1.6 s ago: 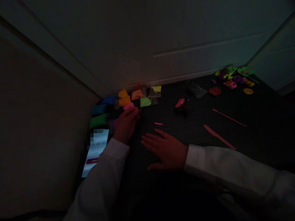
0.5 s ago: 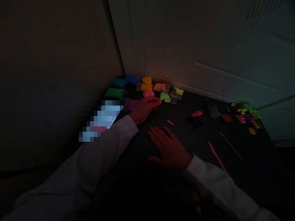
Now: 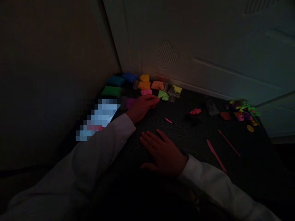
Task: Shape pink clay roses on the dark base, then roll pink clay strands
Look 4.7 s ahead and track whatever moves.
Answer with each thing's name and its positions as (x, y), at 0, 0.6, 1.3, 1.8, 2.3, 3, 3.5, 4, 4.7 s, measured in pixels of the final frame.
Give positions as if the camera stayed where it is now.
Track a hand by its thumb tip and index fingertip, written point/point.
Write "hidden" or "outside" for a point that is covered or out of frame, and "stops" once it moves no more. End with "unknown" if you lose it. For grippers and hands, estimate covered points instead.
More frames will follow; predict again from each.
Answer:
long thin pink clay strand: hidden (164, 137) (168, 139) (169, 140) (168, 139) (168, 142) (169, 143) (169, 142) (166, 141)
left hand: (160, 100)/(160, 100) (160, 102)/(161, 102) (163, 113)/(167, 111) (165, 119)/(166, 117) (159, 136)/(162, 131) (156, 140)/(158, 137) (158, 139)/(160, 137) (157, 140)/(160, 138) (157, 139)/(159, 134)

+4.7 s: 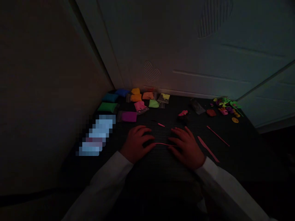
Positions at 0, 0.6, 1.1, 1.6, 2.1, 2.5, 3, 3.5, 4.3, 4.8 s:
left hand: (153, 144)/(154, 138) (150, 142)/(154, 139) (148, 135)/(150, 133) (154, 121)/(156, 119) (159, 118)/(161, 114) (162, 118)/(160, 115) (161, 121)/(159, 120) (160, 120)/(159, 119) (159, 117)/(158, 116) (160, 117)/(158, 116)
right hand: (173, 148)/(170, 139) (186, 147)/(183, 141) (173, 142)/(170, 137) (182, 137)/(178, 134) (182, 136)/(178, 133) (181, 136)/(177, 133) (180, 137)/(175, 134) (179, 137)/(175, 134) (163, 136)/(167, 137) (162, 138)/(166, 139)

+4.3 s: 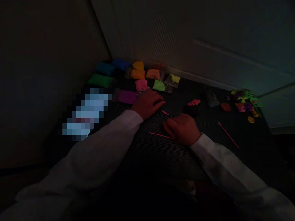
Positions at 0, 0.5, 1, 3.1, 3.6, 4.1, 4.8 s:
right hand: (165, 126)/(169, 127) (164, 129)/(168, 130) (163, 130)/(168, 131) (154, 127)/(163, 121) (143, 131)/(151, 130) (142, 133)/(148, 132) (141, 134)/(146, 132)

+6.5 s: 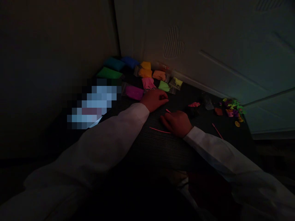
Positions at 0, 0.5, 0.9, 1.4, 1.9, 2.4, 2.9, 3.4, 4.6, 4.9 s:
long thin pink clay strand: (164, 132) (164, 132) (164, 132) (164, 132) (164, 132) (164, 132) (164, 132) (164, 132) (194, 115) (200, 118)
left hand: (168, 101)/(168, 99) (168, 101)/(168, 99) (168, 103)/(167, 101) (169, 103)/(168, 101) (172, 111)/(171, 110) (181, 115)/(181, 110) (177, 109)/(174, 108) (175, 113)/(174, 111) (177, 118)/(176, 116) (182, 123)/(185, 113)
right hand: (162, 122)/(167, 123) (166, 116)/(170, 119) (192, 126)/(191, 122) (194, 114)/(197, 113) (198, 112)/(198, 110) (191, 116)/(190, 111) (194, 115)/(195, 113) (198, 117)/(201, 115) (205, 116)/(202, 114) (210, 120)/(205, 118)

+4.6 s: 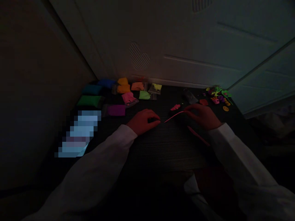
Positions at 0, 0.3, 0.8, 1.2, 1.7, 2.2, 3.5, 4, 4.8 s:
long thin pink clay strand: (176, 114) (178, 117) (171, 133) (166, 138) (165, 139) (168, 139) (165, 139) stops
left hand: (160, 123)/(161, 120) (165, 126)/(167, 115) (161, 138)/(165, 132) (156, 141)/(160, 138) (155, 141)/(158, 139) (154, 141)/(156, 137) (150, 132)/(149, 131) (146, 126)/(144, 126) (131, 116)/(132, 117)
right hand: (186, 112)/(184, 111) (187, 117)/(184, 115) (184, 135)/(180, 133) (179, 140)/(175, 139) (177, 140)/(174, 138) (188, 137)/(186, 133) (183, 134)/(184, 133) unknown

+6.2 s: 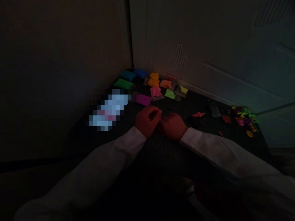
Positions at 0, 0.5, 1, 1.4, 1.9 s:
left hand: (160, 113)/(160, 113) (161, 114)/(161, 114) (161, 114)/(160, 114) (161, 114)/(161, 114) (166, 123)/(165, 123)
right hand: (156, 126)/(160, 126) (164, 133)/(169, 132) (162, 133)/(167, 133) (162, 132)/(166, 133) (172, 126)/(177, 127)

